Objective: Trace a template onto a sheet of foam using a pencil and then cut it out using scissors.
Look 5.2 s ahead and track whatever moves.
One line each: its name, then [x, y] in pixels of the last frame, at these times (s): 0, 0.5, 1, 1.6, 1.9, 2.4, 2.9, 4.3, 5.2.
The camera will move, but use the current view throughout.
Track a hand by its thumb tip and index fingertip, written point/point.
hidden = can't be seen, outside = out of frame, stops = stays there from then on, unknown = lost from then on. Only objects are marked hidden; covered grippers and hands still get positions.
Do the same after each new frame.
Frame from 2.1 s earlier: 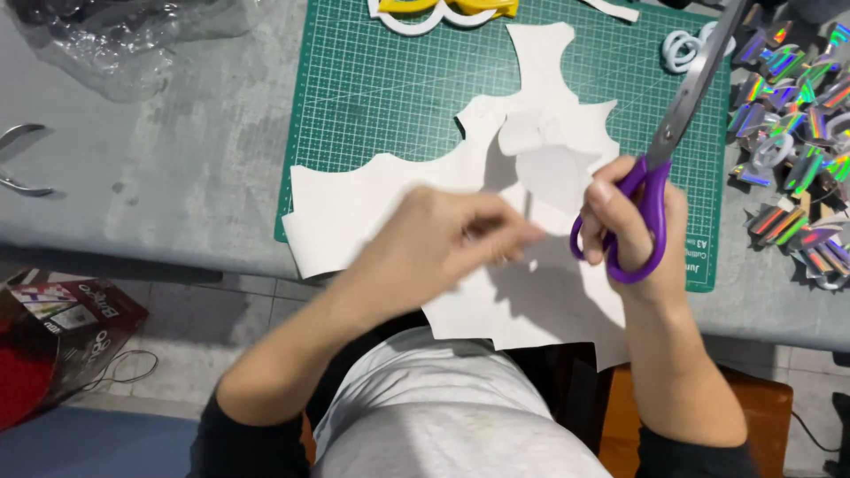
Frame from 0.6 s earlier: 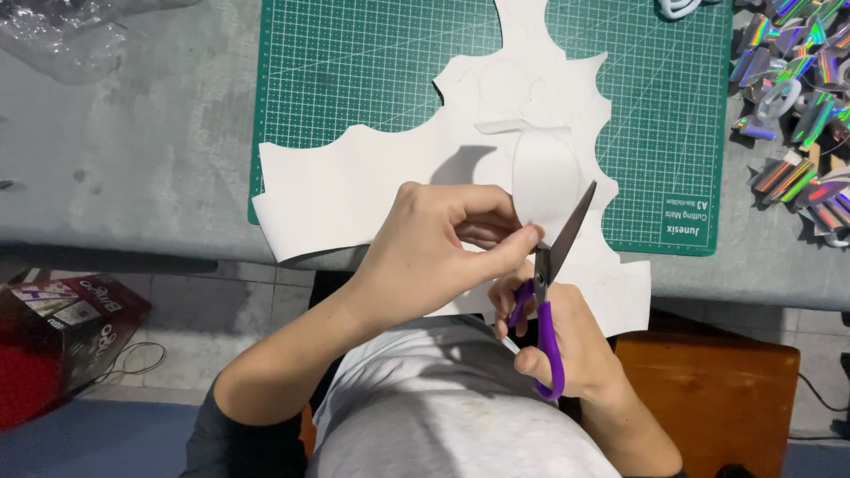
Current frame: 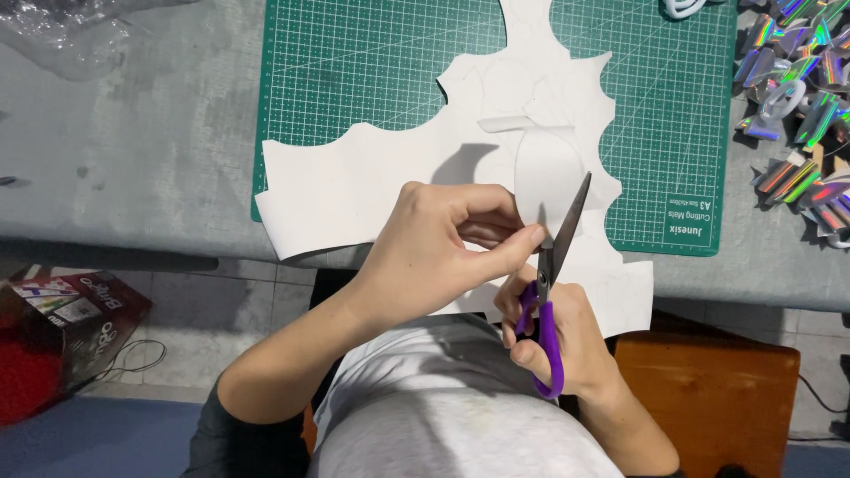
small white bow-shaped foam piece: [546, 170] [544, 171] [533, 184] [531, 183] [530, 184] [505, 136] [506, 134] [518, 139] [524, 148]
left hand: [536, 237]/[521, 252] [537, 233]/[510, 245] [545, 228]/[549, 224] [542, 229]/[546, 230] [542, 231]/[544, 215] [533, 215]/[516, 174] [531, 220]/[500, 183] [530, 232]/[512, 130] [526, 233]/[507, 152]
right hand: [521, 352]/[518, 322] [511, 346]/[523, 325] [517, 346]/[505, 310] [515, 345]/[506, 311] [516, 346]/[516, 323] [502, 339]/[511, 320] [517, 344]/[514, 314] [518, 346]/[530, 329] [517, 348]/[514, 321]

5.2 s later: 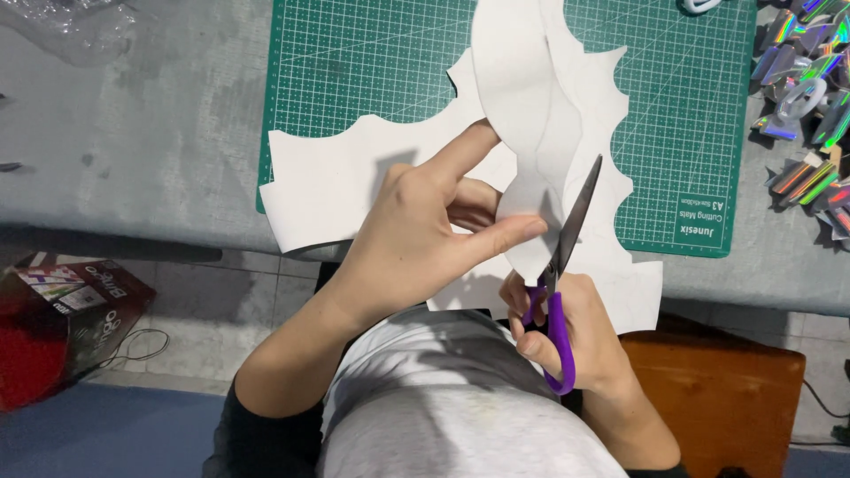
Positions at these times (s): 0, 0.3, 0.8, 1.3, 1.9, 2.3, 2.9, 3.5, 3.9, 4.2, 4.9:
small white bow-shaped foam piece: [538, 139] [537, 144] [540, 150] [544, 158] [543, 165] [549, 177] [548, 185] [555, 196] [553, 199] [554, 200] [553, 215]
left hand: [538, 227]/[520, 143] [537, 227]/[518, 128] [536, 222]/[521, 113] [536, 231]/[520, 127] [532, 237]/[518, 128] [529, 233]/[534, 122] [527, 236]/[534, 121] [521, 227]/[547, 130] [526, 233]/[548, 128] [523, 236]/[550, 133] [523, 242]/[557, 137]
right hand: [524, 344]/[521, 317] [521, 348]/[542, 331] [513, 349]/[534, 327] [522, 347]/[536, 328] [515, 353]/[535, 331] [523, 355]/[524, 318] [520, 355]/[543, 331] [525, 360]/[542, 321] [530, 358]/[552, 326] stops

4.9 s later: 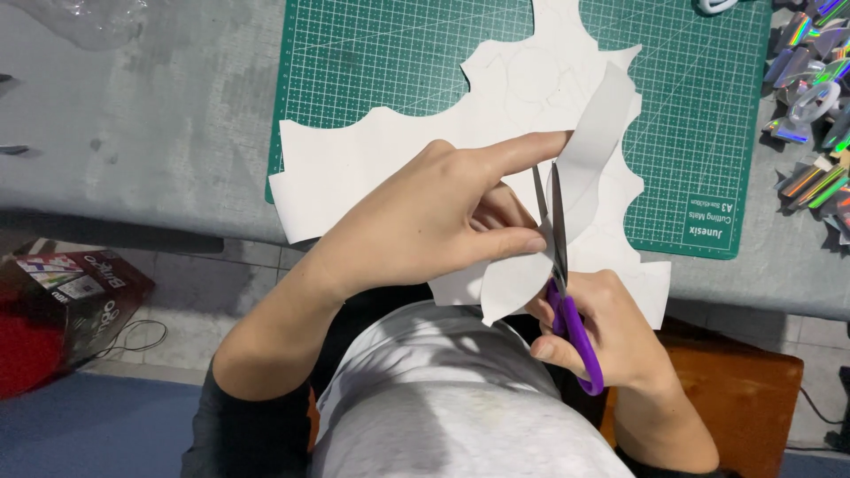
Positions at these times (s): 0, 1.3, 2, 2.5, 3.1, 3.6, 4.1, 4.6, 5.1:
purple-handled scissors: [560, 276] [575, 257] stops
small white bow-shaped foam piece: [566, 212] [586, 217] [583, 218] [579, 218] [580, 219] [585, 225] [585, 230] [580, 233] [574, 240]
left hand: [535, 239]/[572, 134] [566, 227]/[567, 226] [566, 234]/[564, 236] [567, 220]/[555, 226] [567, 221]/[559, 225] [575, 221]/[571, 211] [571, 228]/[558, 227] [570, 226]/[562, 220] [569, 226]/[557, 228]
right hand: [533, 351]/[557, 326] [511, 310]/[515, 298] [517, 312]/[520, 297] [511, 305]/[524, 293] [511, 305]/[524, 292] [511, 300]/[525, 272] [513, 312]/[510, 271] [515, 305]/[520, 294] [516, 304]/[517, 270]

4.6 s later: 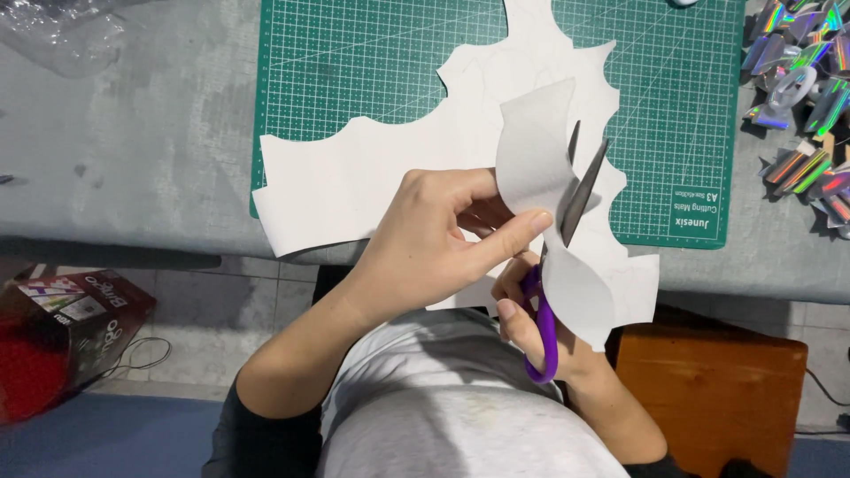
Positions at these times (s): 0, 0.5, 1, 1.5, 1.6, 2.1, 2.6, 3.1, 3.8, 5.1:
small white bow-shaped foam piece: [552, 230] [549, 237] [545, 241] [537, 245] [536, 249] [532, 257] [527, 262] [523, 272] [508, 263] [516, 247]
left hand: [541, 224]/[535, 219] [542, 223]/[532, 226] [540, 220]/[533, 222] [540, 203]/[514, 217] [542, 209]/[502, 232] [540, 212]/[514, 225] [539, 212]/[522, 220] [540, 214]/[524, 235] [536, 209]/[537, 201] [532, 212]/[532, 209]
right hand: [500, 305]/[505, 293] [502, 304]/[500, 270] [504, 309]/[518, 309] [499, 313]/[515, 306] [499, 311]/[518, 302] [505, 318]/[524, 305] [508, 316]/[509, 302] [503, 311]/[510, 294] [504, 309]/[527, 305] [509, 310]/[520, 302]

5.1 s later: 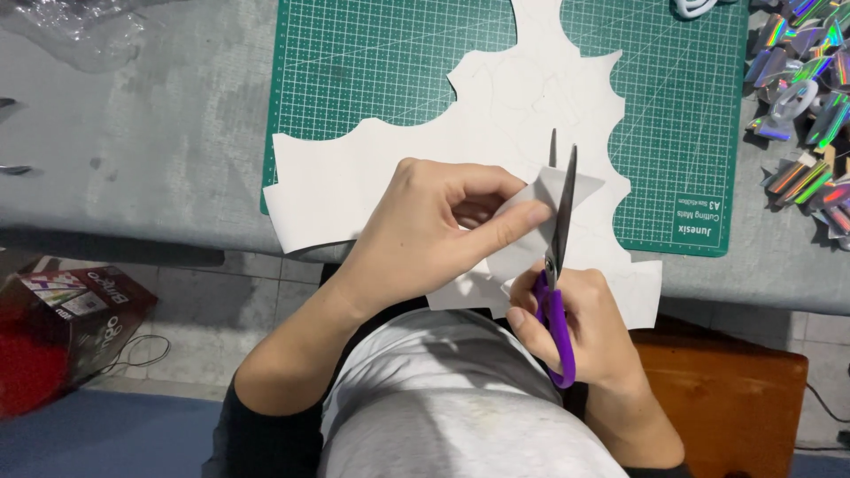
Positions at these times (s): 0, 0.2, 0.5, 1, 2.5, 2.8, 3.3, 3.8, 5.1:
purple-handled scissors: [552, 268] [554, 265] [557, 266] [561, 272] [564, 268] [564, 263] [558, 258] [557, 254] [682, 175]
small white bow-shaped foam piece: [522, 250] [521, 260] [518, 260] [518, 256] [537, 278] [542, 285] [538, 278] [500, 216] [425, 216]
left hand: [539, 216]/[538, 213] [542, 227]/[539, 226] [542, 224]/[534, 230] [538, 224]/[539, 220] [544, 231]/[546, 230] [552, 235]/[553, 240] [546, 229]/[547, 234] [541, 208]/[535, 195] [434, 196]/[437, 173]
right hand: [513, 314]/[525, 306] [514, 315]/[524, 300] [520, 316]/[542, 311] [526, 318]/[537, 318] [523, 318]/[517, 294] [521, 334]/[506, 273] [512, 323]/[509, 298] [538, 334]/[539, 302] [595, 214]/[626, 208]

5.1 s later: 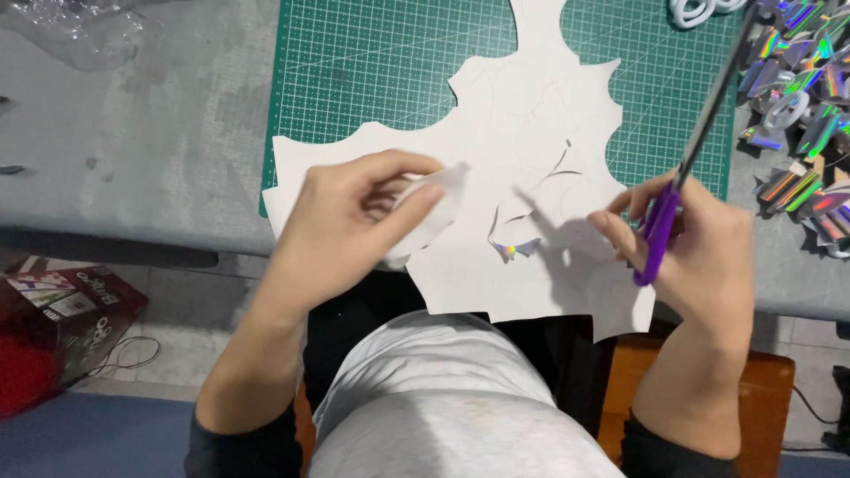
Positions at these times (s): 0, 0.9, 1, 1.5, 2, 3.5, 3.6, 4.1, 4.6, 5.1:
purple-handled scissors: [679, 179] [426, 336] [437, 329] [664, 289] [726, 315] [603, 408] [597, 388] [597, 332] [600, 322] [600, 317]
small white bow-shaped foam piece: [428, 216] [228, 162] [237, 91] outside [307, 1] stops
large white foam sheet with scalloped edges: [474, 177] [474, 177] [474, 177] [474, 177] [474, 177] [513, 170] [512, 170] [521, 175] [525, 177] [527, 180]
small pointed white and holographic offcut: [514, 248] [442, 371] [349, 284] stops
left hand: [437, 196]/[440, 173] [214, 139]/[208, 120] [243, 75]/[234, 53] outside [405, 315]/[403, 291] [535, 283]/[554, 318] [534, 285]/[550, 324] [532, 291]/[551, 323] [534, 295]/[551, 335] [536, 300]/[551, 341]
right hand: [594, 216]/[624, 211] [442, 382]/[453, 348] [441, 376]/[447, 350] [596, 313]/[617, 301] [661, 327]/[687, 329] [611, 463]/[600, 441] [601, 445]/[585, 426] [585, 375]/[560, 369] [581, 361]/[566, 358] [582, 353]/[566, 353]

